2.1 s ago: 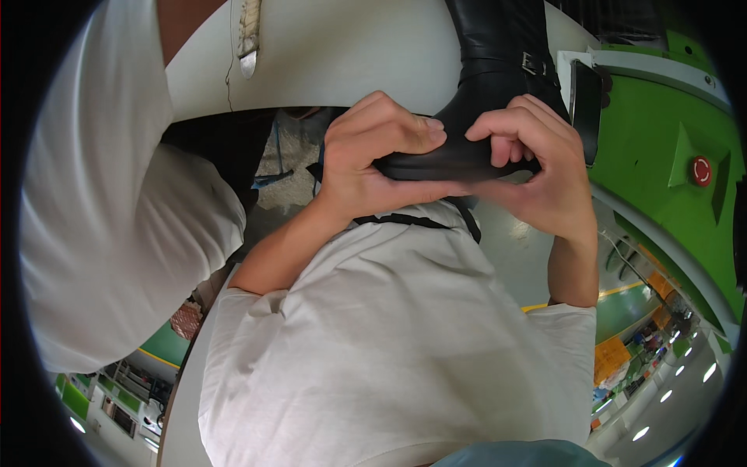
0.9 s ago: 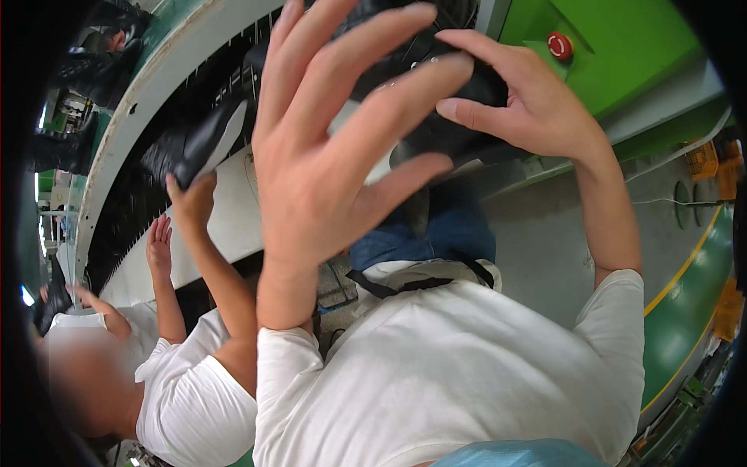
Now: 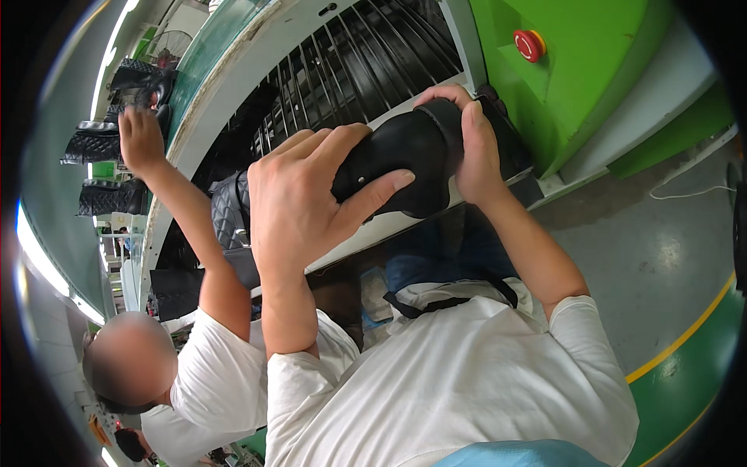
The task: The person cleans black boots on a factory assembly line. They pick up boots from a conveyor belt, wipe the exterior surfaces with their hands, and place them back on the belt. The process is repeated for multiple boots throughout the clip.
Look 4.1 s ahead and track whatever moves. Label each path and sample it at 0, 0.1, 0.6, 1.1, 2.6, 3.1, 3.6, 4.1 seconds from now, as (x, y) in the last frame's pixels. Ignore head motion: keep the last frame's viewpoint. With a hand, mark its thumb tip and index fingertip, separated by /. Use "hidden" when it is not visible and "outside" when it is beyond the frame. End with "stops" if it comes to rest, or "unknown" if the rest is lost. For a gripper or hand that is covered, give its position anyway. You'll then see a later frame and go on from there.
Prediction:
black quilted boot with buckle: (379, 163) (379, 163) (378, 159) (380, 149) (313, 213) (354, 197) stops
left hand: (397, 179)/(360, 133) (397, 179)/(361, 133) (394, 177)/(359, 133) (397, 162)/(361, 123) (293, 203)/(295, 189) (304, 206)/(319, 190) (378, 236)/(343, 199) (378, 236)/(345, 202)
right hand: (468, 97)/(421, 103) (467, 97)/(419, 104) (462, 97)/(418, 102) (445, 90)/(411, 98) (388, 242)/(342, 164) (409, 219)/(387, 169) (404, 215)/(389, 204) (397, 215)/(387, 182)

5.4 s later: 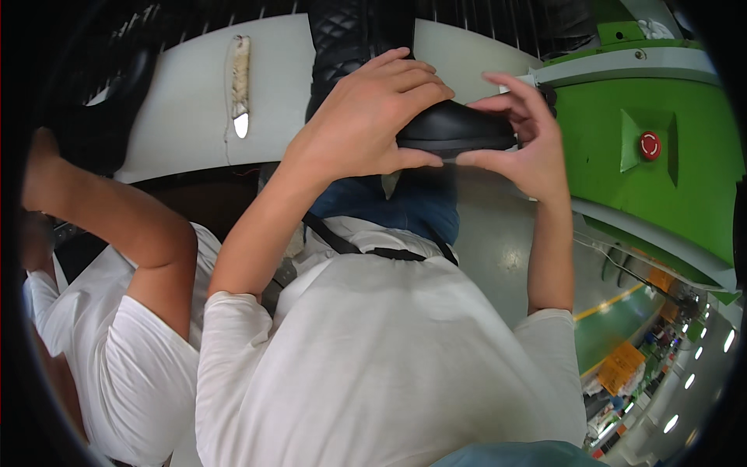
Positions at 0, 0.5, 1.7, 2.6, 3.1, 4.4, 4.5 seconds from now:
black quilted boot with buckle: (403, 99) (396, 116) (376, 89) (402, 89) (406, 79) hidden hidden
left hand: (435, 158)/(451, 89) (333, 169)/(290, 124) (345, 156)/(339, 118) (379, 149)/(364, 112) (371, 151)/(362, 116) (304, 228)/(306, 230) (238, 222)/(250, 220)
right hand: (460, 161)/(485, 76) (435, 176)/(442, 105) (372, 152)/(383, 120) (416, 155)/(435, 114) (443, 75)/(444, 56) unknown

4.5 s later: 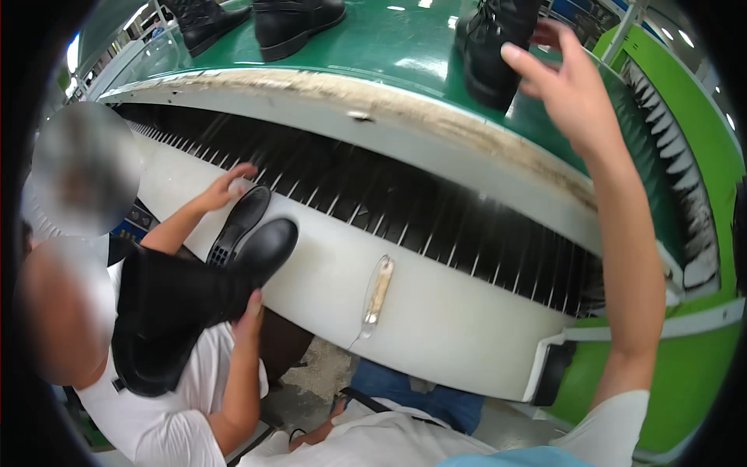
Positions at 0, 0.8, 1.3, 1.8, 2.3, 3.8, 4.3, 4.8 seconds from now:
black quilted boot with buckle: (496, 49) (493, 65) stops
left hand: (300, 358)/(307, 359) (292, 331)/(294, 334) (403, 404)/(398, 396) (518, 398)/(516, 382) (607, 189)/(599, 156) (581, 146)/(549, 125) unknown
right hand: (512, 46)/(528, 26) (518, 180)/(551, 148) (475, 326)/(492, 310) (479, 326)/(495, 309) (476, 329)/(491, 314) (609, 144)/(614, 143) (628, 146)/(639, 151) (636, 149)/(649, 166)

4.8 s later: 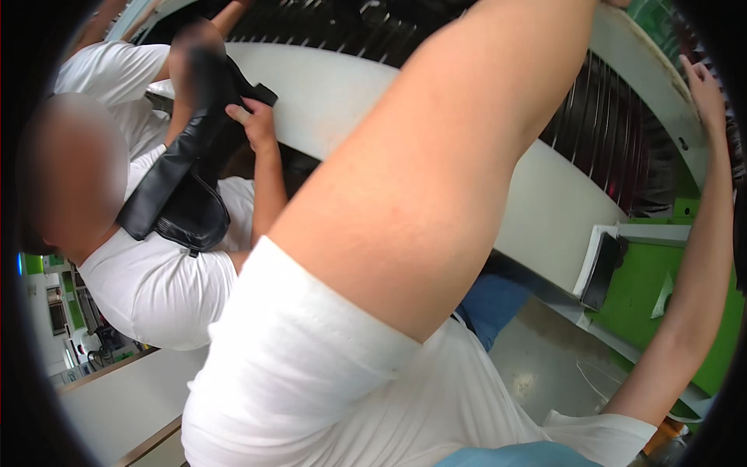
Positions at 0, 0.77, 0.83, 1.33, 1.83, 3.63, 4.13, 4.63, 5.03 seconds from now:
right hand: (681, 52)/(695, 76) (675, 51)/(681, 68) (675, 50)/(680, 65) (679, 52)/(683, 68) (687, 59)/(695, 80) unknown

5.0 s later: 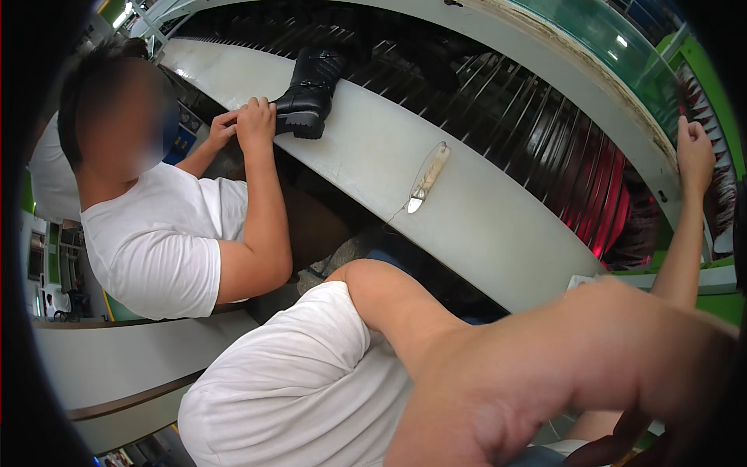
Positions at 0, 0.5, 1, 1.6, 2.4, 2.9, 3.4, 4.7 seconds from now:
left hand: (370, 152)/(463, 172) (505, 141)/(530, 158) (522, 150)/(544, 164) (567, 374)/(593, 368) outside outside outside outside
right hand: (681, 117)/(685, 136) (686, 120)/(688, 136) (690, 127)/(692, 142) (689, 126)/(692, 143) (692, 133)/(694, 150) stops

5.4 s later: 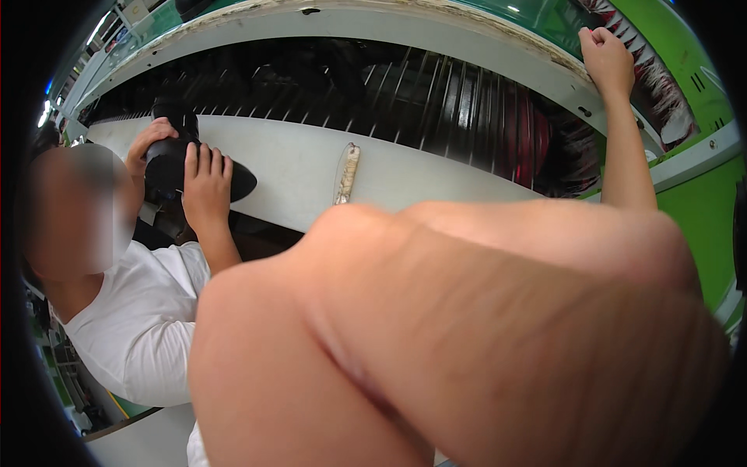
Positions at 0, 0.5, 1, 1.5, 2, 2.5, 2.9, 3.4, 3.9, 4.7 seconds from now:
left hand: outside/(564, 466) (566, 460)/(575, 454) (579, 433)/(584, 425) (550, 194)/(547, 194) (485, 187)/(482, 185) (492, 195)/(490, 192) (484, 184)/(486, 181) (526, 382)/(559, 387) (509, 455)/(553, 452) (519, 456)/(555, 453)
right hand: (582, 29)/(592, 44) (582, 31)/(590, 45) (586, 32)/(595, 46) (587, 32)/(592, 45) (595, 34)/(604, 49) (601, 36)/(614, 48) (548, 128)/(552, 142) (493, 201)/(495, 206) (490, 196)/(493, 205) (488, 195)/(489, 201)

